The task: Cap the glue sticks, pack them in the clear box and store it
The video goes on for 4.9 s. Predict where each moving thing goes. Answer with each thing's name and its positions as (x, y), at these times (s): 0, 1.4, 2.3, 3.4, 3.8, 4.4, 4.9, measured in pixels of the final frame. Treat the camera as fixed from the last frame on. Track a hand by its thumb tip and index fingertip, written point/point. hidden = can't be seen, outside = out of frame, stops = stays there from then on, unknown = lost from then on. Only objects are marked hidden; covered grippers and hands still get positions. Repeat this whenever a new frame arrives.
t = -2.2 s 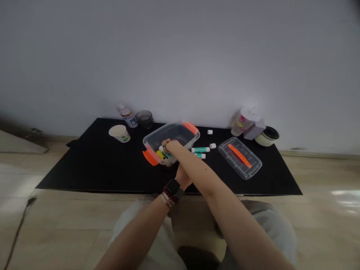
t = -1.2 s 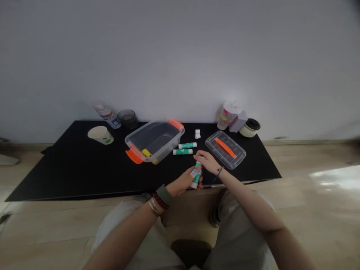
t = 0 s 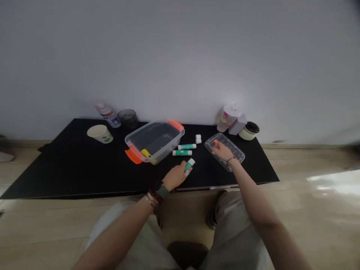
green and white glue stick: (188, 167) (189, 156) (189, 156) (189, 156) (193, 152) (197, 155) (195, 155)
yellow glue stick: (148, 155) (160, 131) (198, 192) (201, 155) (199, 158) (206, 150) (208, 151)
yellow glue cap: (145, 152) (156, 124) (250, 143) (209, 147) stops
left hand: (191, 170)/(188, 171) (184, 166)/(182, 160) (203, 177)/(200, 194) (202, 158)/(198, 152) (189, 155)/(187, 150) (190, 158)/(194, 152) (181, 151)/(183, 148)
right hand: (213, 147)/(215, 149) (164, 134)/(165, 131) (237, 141)/(231, 150) (204, 162)/(205, 162) (196, 154)/(202, 157) (210, 147)/(209, 146) (212, 148)/(212, 149)

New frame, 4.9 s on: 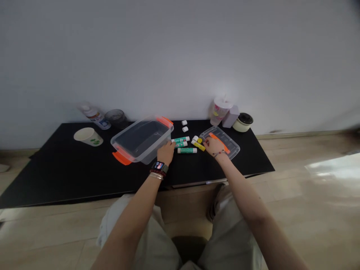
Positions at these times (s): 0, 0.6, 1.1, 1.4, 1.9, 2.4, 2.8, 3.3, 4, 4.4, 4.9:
green and white glue stick: (187, 151) (187, 151) (187, 151) (187, 151) (187, 151) (187, 151) (187, 151) (187, 151) (187, 151) (183, 151) (180, 155)
left hand: (173, 148)/(175, 145) (176, 153)/(176, 151) (174, 173)/(171, 175) (175, 178)/(172, 181) (180, 190)/(172, 195) (147, 130)/(158, 151) (154, 139)/(162, 156) (157, 139)/(163, 155) (179, 162)/(173, 166) (177, 159)/(177, 153) (179, 160)/(177, 156)
right hand: (205, 143)/(205, 144) (204, 144)/(204, 145) (198, 177)/(201, 176) (195, 180)/(198, 179) (196, 183)/(204, 186) (214, 128)/(208, 149) (213, 134)/(207, 151) (212, 134)/(207, 151) (193, 153)/(193, 151) (189, 155)/(189, 149) (190, 146)/(190, 144)

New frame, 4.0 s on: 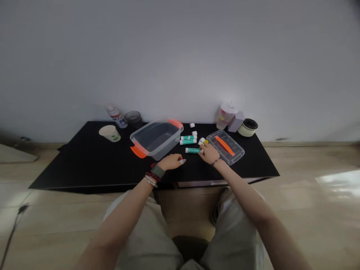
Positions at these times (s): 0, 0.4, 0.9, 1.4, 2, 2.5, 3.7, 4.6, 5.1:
green and white glue stick: (193, 151) (191, 150) (187, 154) (185, 154) (186, 149) (186, 158) (190, 160) (191, 158) (191, 161)
white glue cap: (202, 140) (202, 140) (203, 139) (203, 139) (193, 141) (194, 149) (195, 153) hidden hidden
left hand: (187, 160)/(181, 164) (185, 157)/(185, 152) (187, 159)/(185, 155) (187, 157)/(183, 156) (188, 151)/(187, 153) (192, 155)/(192, 160) (196, 156)/(196, 162) stops
right hand: (199, 153)/(200, 151) (195, 155)/(195, 150) (197, 147)/(197, 145) (201, 140)/(204, 139) (191, 142)/(194, 143) (192, 150)/(194, 149) (194, 147)/(196, 154) stops

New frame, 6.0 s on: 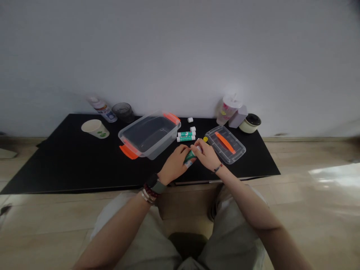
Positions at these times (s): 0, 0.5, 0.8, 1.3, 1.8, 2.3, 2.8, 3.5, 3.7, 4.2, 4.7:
green and white glue stick: (190, 156) (146, 132) (148, 145) (146, 146) stops
yellow glue stick: (203, 143) (203, 143) (203, 143) (203, 143) (203, 143) (203, 144) (191, 147) (187, 151) (187, 151) (187, 150) (191, 160)
yellow glue cap: (205, 139) (205, 139) (205, 139) (205, 139) (205, 139) (205, 139) (205, 139) (202, 140) (202, 140) (193, 140) (197, 153)
white glue cap: (194, 150) (145, 123) (150, 138) (148, 140) (145, 141) (141, 144) stops
left hand: (195, 159)/(194, 153) (149, 130)/(146, 118) (152, 144)/(153, 139) unknown
right hand: (192, 145)/(194, 149) (197, 146)/(195, 146) (197, 146)/(194, 146) (197, 146)/(196, 147) (205, 138)/(205, 140) (205, 146)/(207, 143) (192, 153)/(194, 153) (205, 142)/(203, 141) (201, 139)/(200, 142) (194, 143)/(192, 138) (199, 145)/(196, 149)

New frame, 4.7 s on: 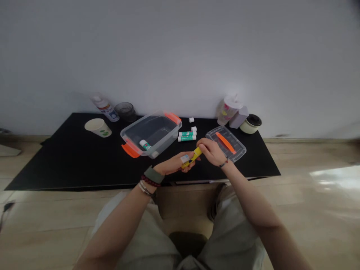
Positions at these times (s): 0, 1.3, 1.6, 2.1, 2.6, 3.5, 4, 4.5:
yellow glue stick: (192, 158) (192, 158) (194, 162) (194, 164) (177, 136) hidden hidden (169, 131)
yellow glue cap: (198, 151) (196, 153) (198, 159) (197, 160) (181, 129) hidden hidden (165, 128)
left hand: (196, 153)/(198, 161) (197, 156)/(193, 161) (199, 157)/(196, 166) (197, 154)/(195, 165) (176, 134)/(178, 136) unknown
right hand: (200, 144)/(197, 149) (197, 145)/(193, 143) (198, 149)/(191, 144) (197, 148)/(191, 146) (203, 138)/(200, 137) (202, 139)/(201, 138) (199, 141)/(199, 140) (198, 143)/(198, 142)

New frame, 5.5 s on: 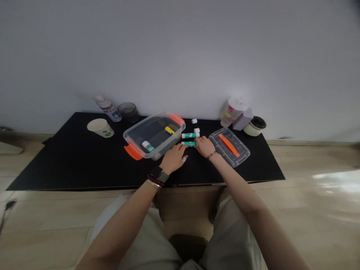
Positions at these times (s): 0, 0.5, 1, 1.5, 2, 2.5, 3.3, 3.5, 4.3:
green and white glue stick: (190, 144) (189, 151) (189, 150) (189, 150) (191, 153) (193, 163) (193, 160) (193, 159) (193, 163)
white glue cap: (197, 130) (197, 130) (197, 130) (203, 126) (200, 146) (200, 156) hidden hidden hidden
left hand: (186, 156)/(188, 149) (189, 154)/(189, 147) (194, 153)/(189, 154) (194, 152)/(190, 152) (197, 156)/(196, 154) (201, 161)/(198, 167) (201, 161)/(196, 165) (198, 161)/(193, 162) (201, 160)/(198, 167)
right hand: (196, 147)/(195, 142) (191, 146)/(191, 146) (198, 131)/(195, 128) (203, 126)/(201, 126) (201, 140)/(202, 144) (198, 148)/(202, 157) stops

